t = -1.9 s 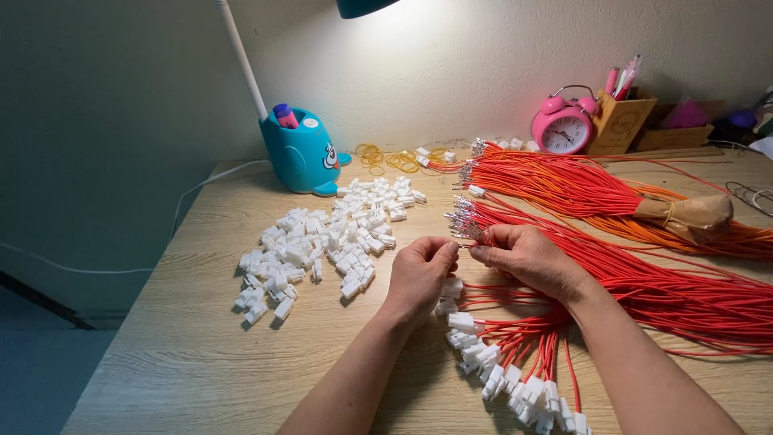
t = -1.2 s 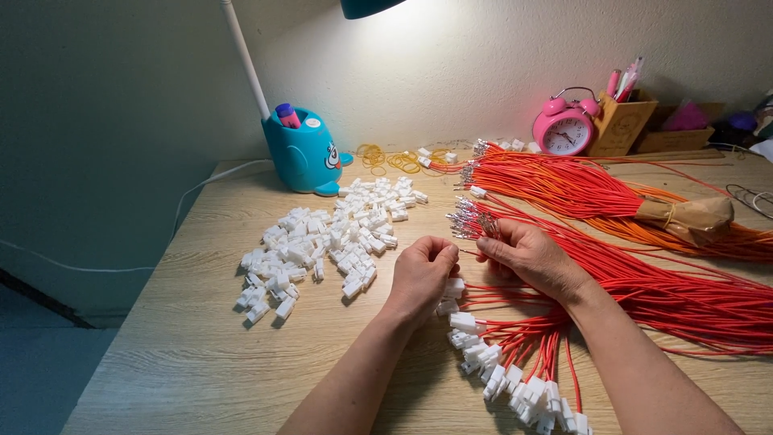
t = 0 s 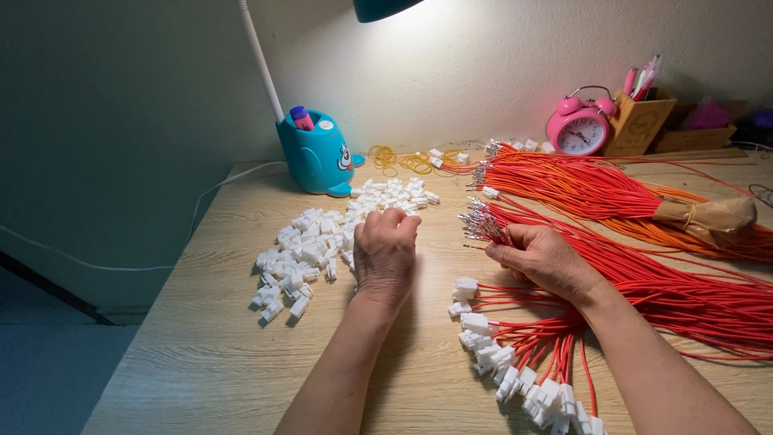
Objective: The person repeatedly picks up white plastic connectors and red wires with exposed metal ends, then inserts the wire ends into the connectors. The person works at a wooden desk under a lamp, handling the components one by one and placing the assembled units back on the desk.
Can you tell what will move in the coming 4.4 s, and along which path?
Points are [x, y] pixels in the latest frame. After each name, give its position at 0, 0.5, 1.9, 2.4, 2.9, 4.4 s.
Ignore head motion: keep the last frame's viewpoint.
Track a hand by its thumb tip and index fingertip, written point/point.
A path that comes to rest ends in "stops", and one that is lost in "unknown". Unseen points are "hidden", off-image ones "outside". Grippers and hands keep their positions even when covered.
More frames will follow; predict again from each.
left hand: [412, 231]/[415, 225] [409, 234]/[405, 235] [449, 233]/[449, 230] [458, 239]/[454, 236] [462, 237]/[456, 233] [464, 243]/[462, 236]
right hand: [484, 255]/[497, 264] [486, 256]/[496, 264] [484, 253]/[499, 265] [483, 256]/[495, 265] [482, 254]/[495, 264] [478, 250]/[483, 257]

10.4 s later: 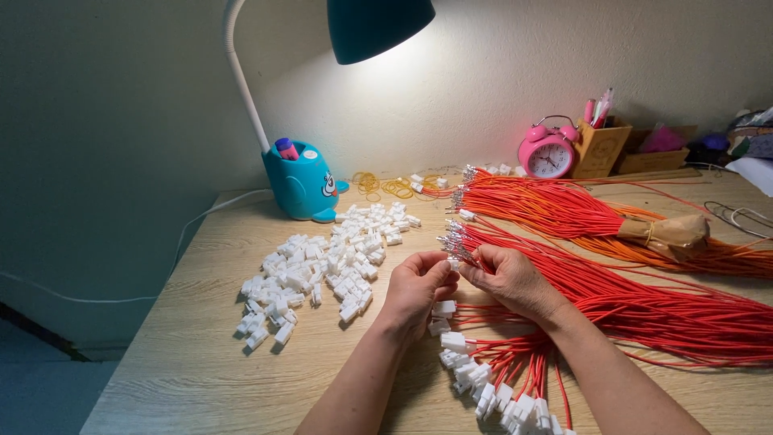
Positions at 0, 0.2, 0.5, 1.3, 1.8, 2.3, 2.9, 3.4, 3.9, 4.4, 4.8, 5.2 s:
white plastic connector: [454, 262] [452, 262] [451, 262] [454, 258] [454, 256] [453, 255] [451, 255] [462, 262] [450, 294] stops
left hand: [449, 262]/[447, 256] [447, 261]/[445, 254] [447, 260]/[444, 254] [450, 256]/[447, 250] [449, 251]/[445, 244] [475, 248]/[479, 233] [430, 238]/[428, 229] [457, 263]/[457, 256] [455, 267]/[456, 261] [455, 252]/[453, 251] [446, 255]/[448, 259] [446, 257]/[447, 259]
right hand: [464, 272]/[470, 275] [465, 271]/[469, 273] [467, 269]/[467, 267] [466, 260]/[471, 264] [468, 257]/[471, 262] [476, 261]/[474, 256] [468, 257]/[472, 262] [465, 261]/[465, 270] [464, 268]/[465, 272] [464, 272]/[464, 277] [466, 262]/[471, 270] [467, 264]/[474, 275]

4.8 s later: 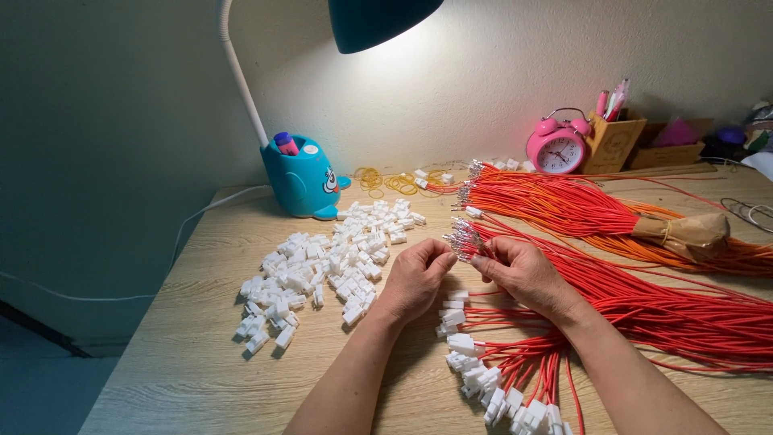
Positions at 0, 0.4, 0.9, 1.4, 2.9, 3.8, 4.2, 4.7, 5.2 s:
white plastic connector: hidden hidden hidden hidden [436, 249] [446, 251] stops
left hand: [453, 255]/[454, 258] [452, 256]/[453, 258] [396, 232]/[405, 225] [403, 242]/[403, 244] [441, 256]/[438, 232] [440, 252]/[442, 242] [438, 252]/[442, 242] [446, 255]/[450, 245] [463, 255]/[459, 255]
right hand: [473, 262]/[478, 270] [473, 264]/[481, 275] [472, 260]/[481, 272] [468, 264]/[479, 279] [468, 265]/[476, 277] [469, 267]/[480, 278] [471, 266]/[483, 279] [472, 264]/[488, 283] [469, 266]/[478, 270]

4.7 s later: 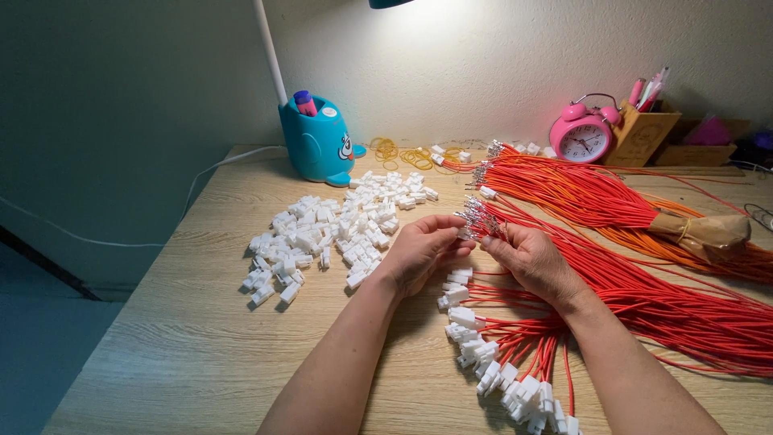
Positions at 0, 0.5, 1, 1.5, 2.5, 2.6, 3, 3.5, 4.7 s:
white plastic connector: [464, 233] [460, 233] [456, 232] [453, 231] [454, 233] [455, 234] [459, 236] [465, 238] [457, 256]
left hand: [457, 231]/[463, 221] [475, 233]/[470, 233] [467, 232]/[467, 232] [443, 230]/[452, 220] [446, 232]/[455, 222] [447, 232]/[456, 222] [451, 234]/[460, 222] [457, 236]/[466, 224] [477, 222]/[473, 215]
right hand: [483, 243]/[496, 263] [479, 244]/[488, 250] [481, 235]/[483, 243] [480, 233]/[475, 241] [481, 233]/[485, 247] [481, 235]/[485, 248] [480, 240]/[479, 246] [482, 245]/[486, 252] [478, 242]/[486, 254]

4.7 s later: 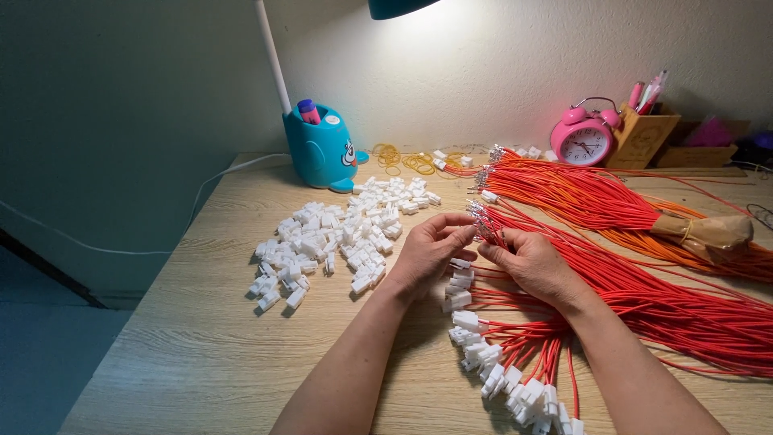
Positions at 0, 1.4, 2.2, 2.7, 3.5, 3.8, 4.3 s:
white plastic connector: hidden hidden [444, 221] [448, 220] [458, 229] stops
left hand: [478, 226]/[474, 219] [405, 224]/[402, 229] [445, 220]/[441, 217] [443, 215]/[445, 209] [467, 238]/[458, 217] [453, 229]/[456, 219] [456, 233]/[456, 219]
right hand: [480, 246]/[487, 258] [484, 253]/[484, 254] [485, 250]/[483, 251] [486, 246]/[485, 249] [483, 240]/[485, 244] stops

